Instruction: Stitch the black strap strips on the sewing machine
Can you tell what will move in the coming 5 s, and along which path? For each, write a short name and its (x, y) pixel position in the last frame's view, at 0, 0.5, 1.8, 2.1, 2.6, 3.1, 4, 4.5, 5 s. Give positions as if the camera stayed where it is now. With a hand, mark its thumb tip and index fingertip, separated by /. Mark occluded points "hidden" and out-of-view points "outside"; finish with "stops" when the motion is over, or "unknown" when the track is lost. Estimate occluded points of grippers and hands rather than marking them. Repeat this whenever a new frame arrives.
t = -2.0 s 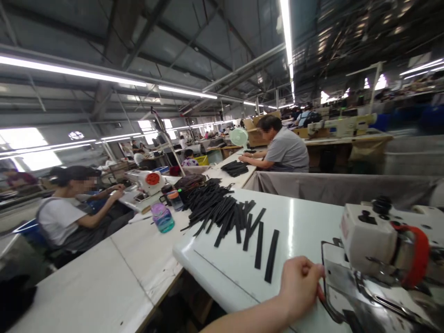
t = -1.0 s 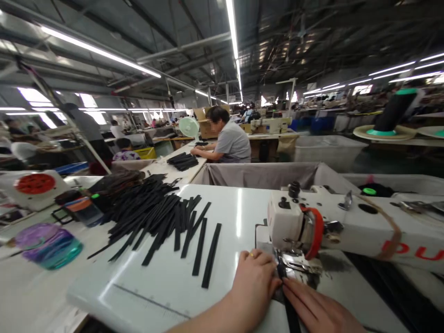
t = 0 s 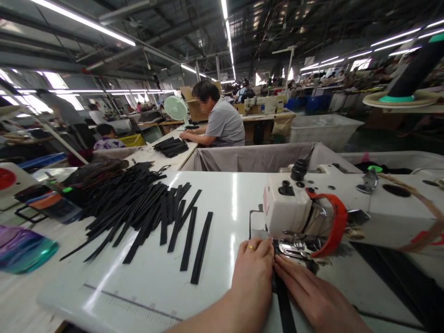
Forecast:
black strap strip: (282, 298) (284, 300) (276, 259) (275, 256) (277, 251) (277, 249) (270, 238) (284, 316) (285, 329)
left hand: (274, 258)/(278, 249) (271, 254)/(277, 252) (271, 255)/(278, 254) (272, 257)/(279, 259) (274, 255)/(279, 256) (274, 253)/(277, 257) (255, 225)/(261, 221) (298, 301)/(279, 276) (289, 281)/(273, 277)
right hand: (305, 285)/(274, 264) (300, 281)/(273, 260) (300, 280)/(280, 272) (300, 279)/(280, 269) (298, 274)/(280, 264) (298, 276)/(280, 265) (304, 277)/(282, 265) outside/(281, 328) outside

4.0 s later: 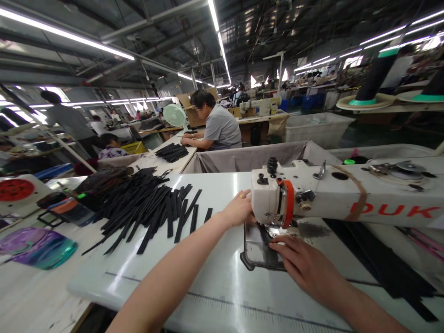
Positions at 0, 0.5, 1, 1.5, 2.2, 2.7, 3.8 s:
black strap strip: (261, 226) (267, 277) (267, 286) (272, 274) (271, 263) (270, 261) (267, 234)
left hand: (248, 216)/(254, 213) (275, 264)/(265, 252) (271, 253)/(261, 254) (265, 249)/(268, 244) (266, 242)/(270, 243) stops
right hand: (287, 254)/(270, 247) (284, 294)/(264, 286) (288, 302)/(266, 293) (288, 274)/(266, 263) (284, 264)/(265, 251) (285, 262)/(266, 250) (282, 251)/(269, 243)

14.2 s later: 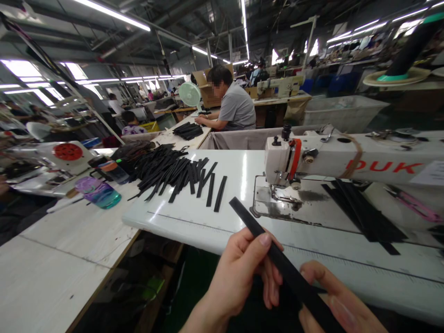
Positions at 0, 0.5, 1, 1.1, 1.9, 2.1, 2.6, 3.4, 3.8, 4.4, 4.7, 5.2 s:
black strap strip: (283, 264) (287, 259) (249, 214) (233, 201) (217, 187) stops
black strap strip: hidden hidden hidden hidden hidden hidden (345, 203) (275, 215) (274, 214) (274, 212) (275, 211) (274, 202)
black strap strip: (221, 193) (221, 193) (221, 193) (221, 193) (214, 179) (212, 182) stops
black strap strip: (210, 190) (210, 190) (210, 190) (210, 190) (209, 178) (208, 181) (205, 185) stops
left hand: (266, 234)/(279, 248) (275, 241)/(282, 235) (251, 214)/(253, 206) (235, 204)/(237, 195) (217, 192)/(220, 188) (214, 193)/(213, 188) (273, 220)/(281, 217) (267, 200)/(268, 194) (271, 199)/(275, 202) stops

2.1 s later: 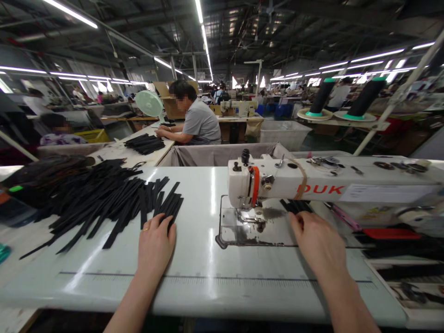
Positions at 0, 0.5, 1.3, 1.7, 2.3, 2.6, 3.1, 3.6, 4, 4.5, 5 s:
black strap strip: hidden (298, 217) (242, 242) (240, 240) (240, 238) (241, 237) (240, 226) (239, 217) stops
left hand: (173, 223)/(172, 216) (239, 252)/(247, 246) (233, 223)/(234, 217) (237, 222)/(241, 225) stops
right hand: (292, 215)/(297, 224) (310, 221)/(315, 228) (252, 244)/(236, 237) (251, 240)/(236, 232) (249, 240)/(237, 231) (247, 237)/(237, 229) (253, 239)/(240, 238) (250, 228)/(241, 220) (250, 228)/(240, 221) stops

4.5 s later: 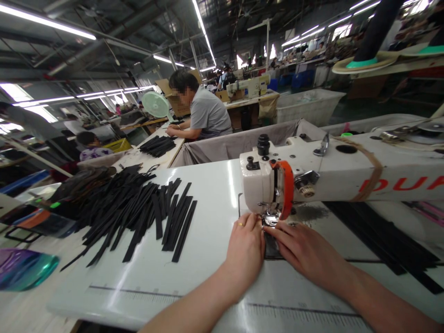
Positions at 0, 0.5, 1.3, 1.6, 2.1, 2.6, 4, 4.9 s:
black strap strip: (263, 221) (263, 221) (242, 208) (262, 278) (269, 273) (271, 272) (265, 237) (263, 226)
left hand: (261, 230)/(266, 228) (262, 228)/(266, 231) (238, 208)/(243, 207) (259, 240)/(260, 236) (262, 234)/(268, 236) (263, 231)/(269, 233) (261, 228)/(266, 227) (264, 235)/(266, 231)
right hand: (278, 239)/(266, 230) (278, 239)/(267, 232) (283, 241)/(268, 234) (273, 260)/(260, 254) (286, 259)/(265, 249) (280, 256)/(264, 247) (285, 254)/(271, 257) (280, 243)/(267, 238)

